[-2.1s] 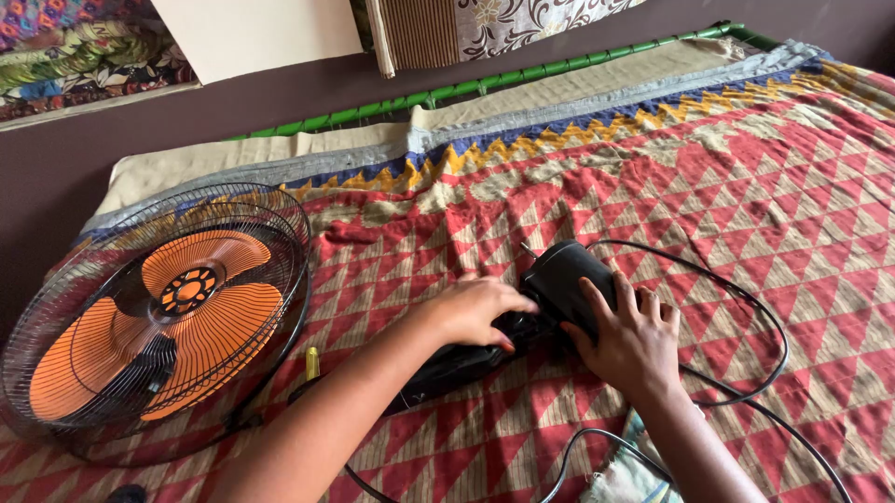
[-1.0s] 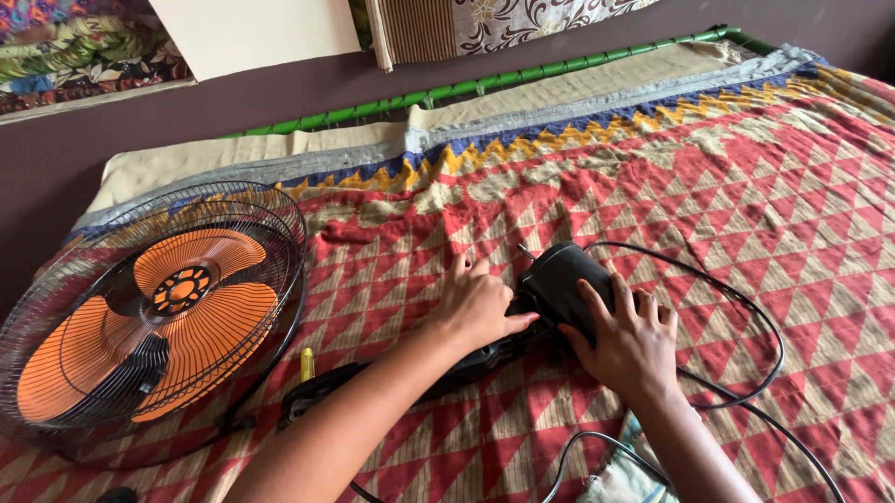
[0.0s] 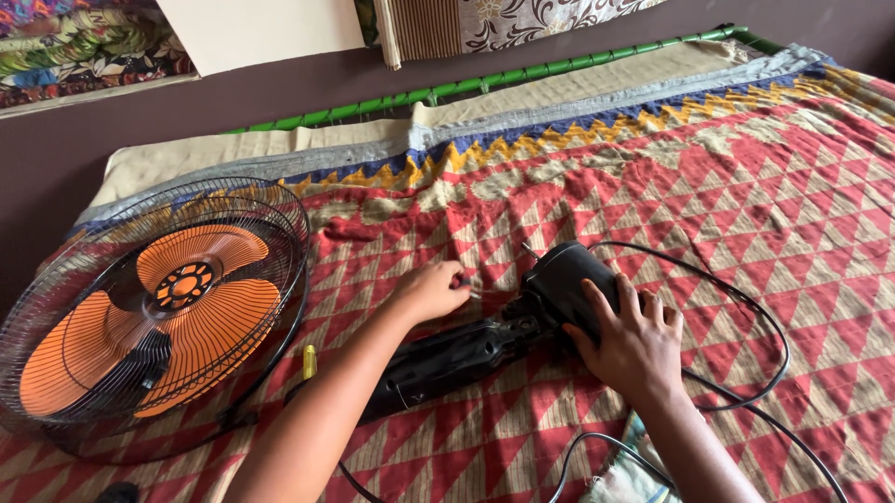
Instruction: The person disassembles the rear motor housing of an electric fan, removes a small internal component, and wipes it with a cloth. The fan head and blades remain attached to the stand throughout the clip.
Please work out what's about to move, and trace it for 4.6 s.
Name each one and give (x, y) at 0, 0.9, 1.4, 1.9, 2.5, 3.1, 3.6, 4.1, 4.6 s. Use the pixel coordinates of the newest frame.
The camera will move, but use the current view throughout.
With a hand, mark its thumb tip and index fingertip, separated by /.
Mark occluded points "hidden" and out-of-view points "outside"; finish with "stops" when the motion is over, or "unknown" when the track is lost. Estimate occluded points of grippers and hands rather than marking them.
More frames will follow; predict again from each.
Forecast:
black fan motor housing with stand: (531, 316) (533, 323) (515, 286) (505, 268) (498, 272) (499, 276) (506, 285) stops
left hand: (465, 291)/(458, 282) (501, 373)/(509, 308) (503, 336)/(500, 269) (485, 304)/(485, 269) (474, 301)/(476, 267) (479, 307)/(478, 256) (479, 317)/(489, 275) stops
right hand: (569, 328)/(588, 279) (594, 373)/(588, 278) (582, 322)/(559, 245) (543, 259)/(540, 226) (504, 346)/(501, 304) (506, 346)/(502, 297) (502, 355)/(500, 317) (485, 370)/(492, 317) (476, 368)/(472, 346)

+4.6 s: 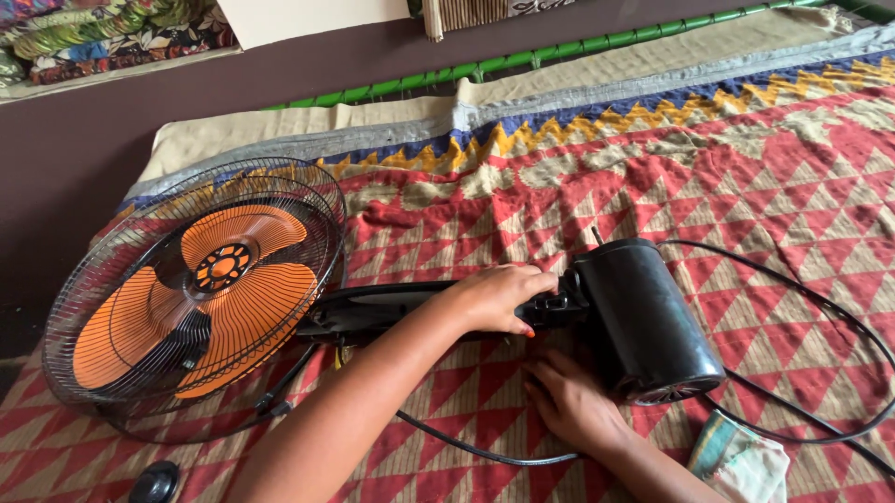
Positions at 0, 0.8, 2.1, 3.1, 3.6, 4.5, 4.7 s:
black fan motor housing with stand: (564, 303) (556, 312) (578, 308) (591, 320) (584, 301) (569, 328) (566, 340)
small black knob with metal bolt: hidden (497, 400) (497, 421) stops
left hand: (527, 335)/(549, 291) (524, 350)/(533, 281) (496, 354)/(520, 280) (511, 356)/(544, 291) (497, 311)/(530, 273) (497, 344)/(510, 312) (499, 353)/(507, 327)
right hand: (527, 387)/(523, 362) (511, 412)/(511, 401) (654, 364)/(649, 265) (672, 374)/(661, 268) (632, 367)/(661, 270) (616, 405)/(659, 355) (615, 415)/(660, 373)

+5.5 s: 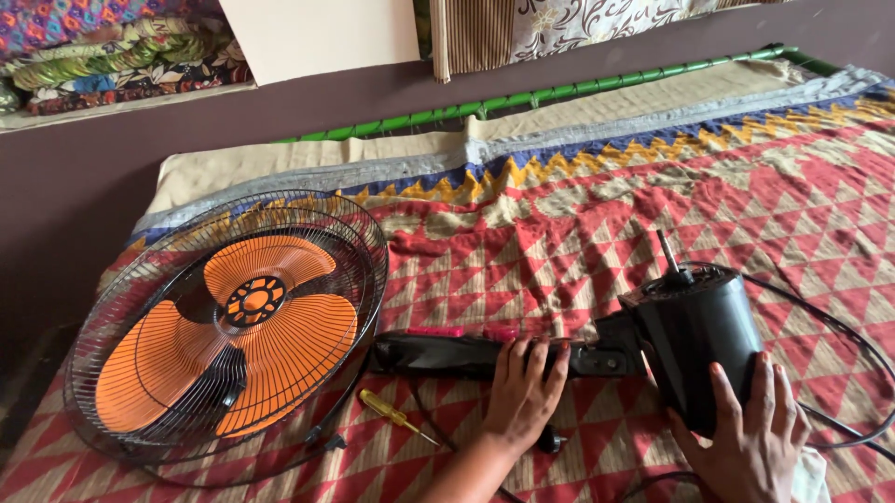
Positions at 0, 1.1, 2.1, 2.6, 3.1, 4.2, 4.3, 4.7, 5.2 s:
black fan motor housing with stand: (610, 352) (612, 362) (619, 366) (627, 392) (613, 399) (622, 339) (619, 326) (600, 306) (582, 306)
left hand: (551, 374)/(563, 347) (554, 382)/(560, 361) (558, 383)/(567, 353) (545, 417)/(557, 342) (491, 373)/(535, 341) (549, 385)/(552, 321) (548, 374)/(551, 313) (546, 363)/(536, 310) (549, 359)/(520, 299)
right hand: (671, 407)/(719, 361) (727, 413)/(792, 318) (739, 415)/(804, 325) (749, 474)/(842, 399) (725, 484)/(827, 453) (757, 339)/(788, 264) (737, 310)/(768, 248) (689, 245)/(707, 228) (666, 256)/(676, 265)

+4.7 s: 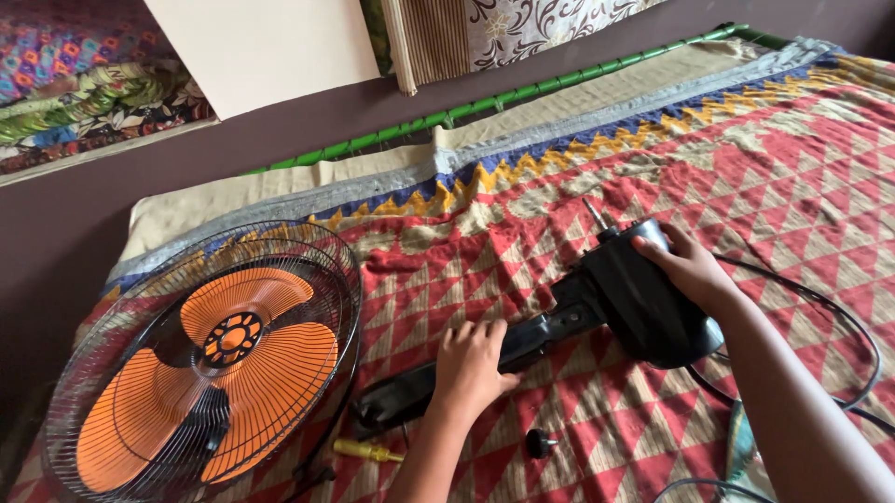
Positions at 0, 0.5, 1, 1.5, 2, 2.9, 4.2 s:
black fan motor housing with stand: (568, 312) (551, 313) (558, 318) (558, 316) (550, 320) stops
small black knob with metal bolt: (540, 443) (540, 443) (540, 443) (540, 443) (540, 443) (520, 455) hidden
white and teal striped cloth: (745, 456) (745, 456) outside (780, 453) outside outside (624, 475)
left hand: (516, 377)/(500, 324) (518, 372)/(485, 315) (534, 371)/(493, 315) (513, 382)/(486, 311) (545, 439)/(546, 385) (510, 488)/(523, 447) (539, 493)/(555, 458)
right hand: (641, 243)/(659, 223) (623, 255)/(637, 261) (768, 468)/(766, 432) (810, 417)/(785, 375) (606, 444)/(611, 432) (584, 456)/(591, 437) (582, 436)/(599, 431)

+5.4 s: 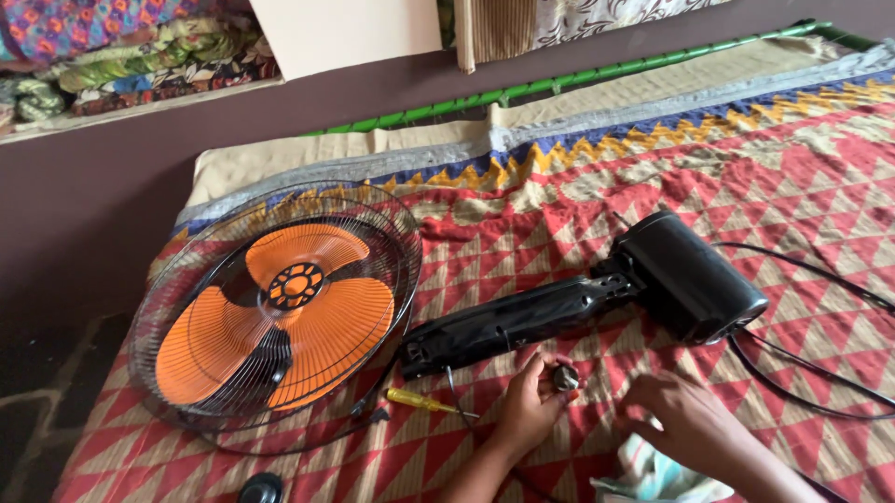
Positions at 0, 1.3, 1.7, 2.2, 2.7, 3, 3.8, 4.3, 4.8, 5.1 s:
small black knob with metal bolt: (564, 377) (578, 329) (611, 328) (609, 334) (603, 335) (602, 335) (598, 341) stops
yellow screwdriver: (425, 402) (726, 353) (747, 387) (712, 400) (716, 374) (706, 388) (700, 365) (689, 356) (694, 365) (688, 367)
white and teal striped cloth: (660, 474) (710, 450) stops
left hand: (575, 390)/(567, 362) (605, 328)/(584, 302) (630, 326)/(619, 299) (609, 348)/(617, 310) (604, 346)/(615, 307) (592, 346)/(612, 308) (584, 358)/(616, 320) stops
right hand: (627, 419)/(626, 404) (731, 371)/(758, 345) (746, 399)/(777, 372) (709, 413)/(721, 389) (750, 380)/(753, 347) (702, 398)/(706, 383) (709, 386)/(722, 356) (696, 376)/(704, 351) (699, 379)/(705, 350) (696, 383)/(697, 354)

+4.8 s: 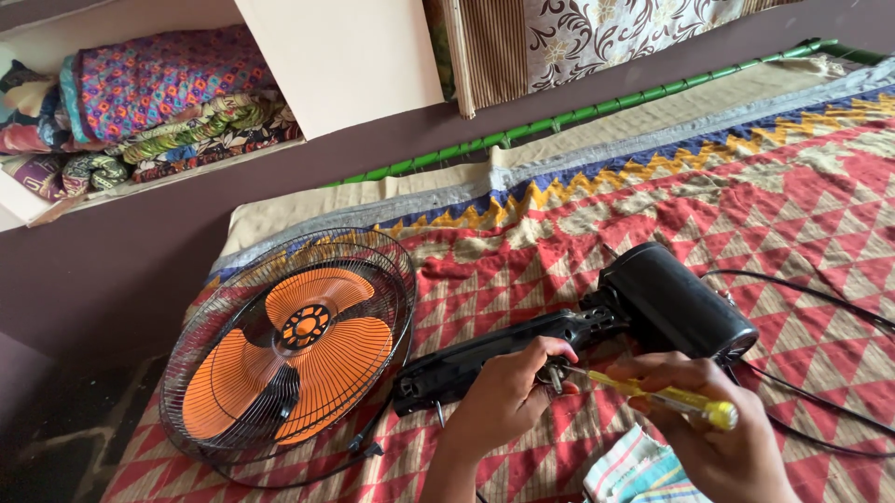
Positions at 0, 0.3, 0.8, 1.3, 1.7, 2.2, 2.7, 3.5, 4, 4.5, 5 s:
small black knob with metal bolt: (552, 372) (553, 373) (558, 376) (554, 368) (561, 366) (584, 370) (575, 368) (563, 360) (559, 359) (569, 366) (565, 364)
yellow screwdriver: (650, 393) (646, 395) (649, 369) (651, 385) (672, 374) (617, 389) (655, 400) (663, 394) (654, 398) (652, 400) (669, 383)
left hand: (538, 392)/(564, 353) (539, 389)/(566, 352) (562, 393)/(575, 356) (554, 385)/(568, 352) (574, 390)/(574, 351) (586, 393)/(590, 350) (570, 388)/(583, 347) (557, 373)/(570, 335) stops
right hand: (646, 406)/(646, 376) (645, 409)/(639, 380) (655, 373)/(661, 359) (650, 400)/(655, 375) (641, 383)/(642, 362) (607, 401)/(601, 364) (637, 416)/(626, 394) (653, 390)/(666, 370) (635, 403)/(660, 375) (636, 398)/(654, 374) (674, 376)/(668, 364)

